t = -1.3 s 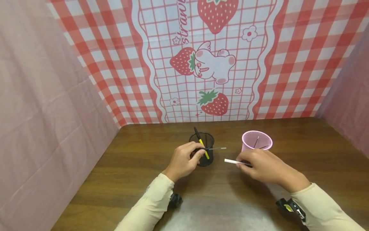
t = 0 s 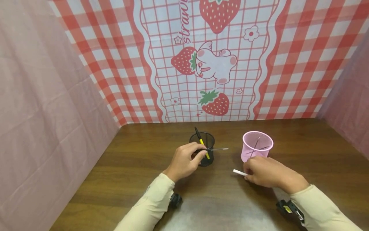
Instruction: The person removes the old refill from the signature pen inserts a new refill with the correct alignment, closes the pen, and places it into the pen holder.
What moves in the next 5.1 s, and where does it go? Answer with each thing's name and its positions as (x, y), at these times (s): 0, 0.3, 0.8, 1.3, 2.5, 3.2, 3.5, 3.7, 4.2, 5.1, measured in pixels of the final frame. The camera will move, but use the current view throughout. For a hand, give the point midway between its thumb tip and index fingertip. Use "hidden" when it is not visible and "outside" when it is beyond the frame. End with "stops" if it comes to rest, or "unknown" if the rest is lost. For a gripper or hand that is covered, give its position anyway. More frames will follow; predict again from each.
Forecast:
black pen grip section: (202, 151) (202, 151) (202, 151) (202, 152) (205, 155) (209, 158) (212, 160) stops
thin pen refill: (216, 150) (217, 150) (217, 150) (217, 151) (222, 155) (224, 158) (225, 162) stops
left hand: (210, 151) (211, 151) (211, 151) (211, 152) (215, 155) (219, 159) (222, 162) stops
right hand: (249, 177) (250, 178) (250, 178) (247, 177) (237, 158) (235, 160) (233, 164) (232, 164) stops

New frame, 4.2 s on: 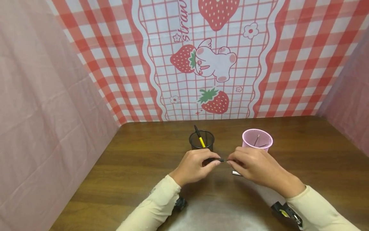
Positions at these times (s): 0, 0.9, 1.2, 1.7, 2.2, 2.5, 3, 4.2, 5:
black pen grip section: (213, 160) (212, 159) (212, 158) (212, 158) (211, 159) (210, 159) (209, 158) (206, 156) (205, 155)
left hand: (222, 160) (224, 160) (223, 160) (223, 160) (222, 161) (221, 160) (219, 159) (216, 158) (215, 156)

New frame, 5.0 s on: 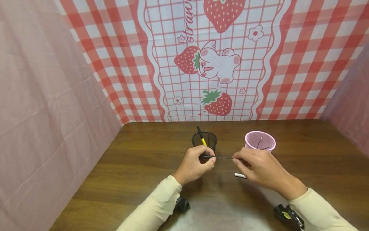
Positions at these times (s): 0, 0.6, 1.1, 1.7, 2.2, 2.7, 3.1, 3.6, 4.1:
thin pen refill: (226, 158) (227, 157) (227, 157) (228, 157) (230, 156) (230, 159) (230, 160) (229, 164) (233, 167)
right hand: (236, 159) (237, 160) (238, 160) (239, 159) (242, 160) (241, 162) (241, 162) (240, 165) (241, 167)

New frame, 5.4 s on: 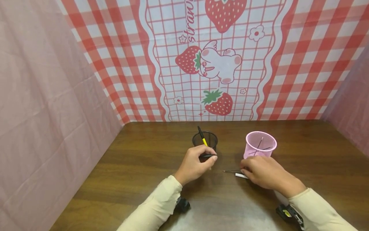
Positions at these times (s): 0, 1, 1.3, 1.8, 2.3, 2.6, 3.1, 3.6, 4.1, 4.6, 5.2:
thin pen refill: (259, 146) (259, 146) (259, 146) (259, 146) (259, 146) (259, 146) (259, 146) (259, 146) (259, 146) (259, 146) (256, 154)
right hand: (246, 172) (245, 171) (245, 168) (245, 162) (244, 151) (248, 147) (255, 141) (259, 141) (256, 143) stops

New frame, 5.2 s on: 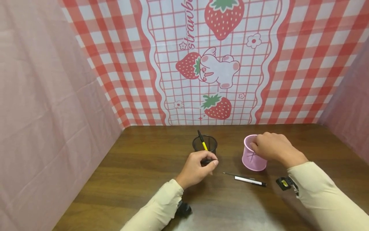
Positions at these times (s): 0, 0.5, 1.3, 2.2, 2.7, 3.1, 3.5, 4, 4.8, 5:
thin pen refill: (253, 156) (254, 153) (256, 149) (262, 144) (263, 140) (260, 134) (262, 128) (250, 133) (249, 135) (245, 137)
right hand: (256, 148) (254, 144) (257, 140) (262, 137) (263, 134) (264, 130) (264, 128) (255, 136) (252, 137) (249, 139)

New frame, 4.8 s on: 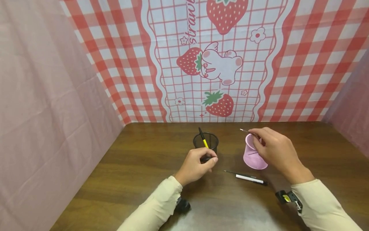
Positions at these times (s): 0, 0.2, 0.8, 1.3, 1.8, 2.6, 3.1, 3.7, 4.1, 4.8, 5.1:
thin pen refill: (252, 134) (250, 136) (246, 142) (242, 147) (238, 152) (234, 158) (232, 157) (229, 156) (228, 157) stops
right hand: (254, 135) (251, 137) (249, 143) (246, 149) (241, 154) (237, 158) (235, 158) (234, 158) (234, 159) stops

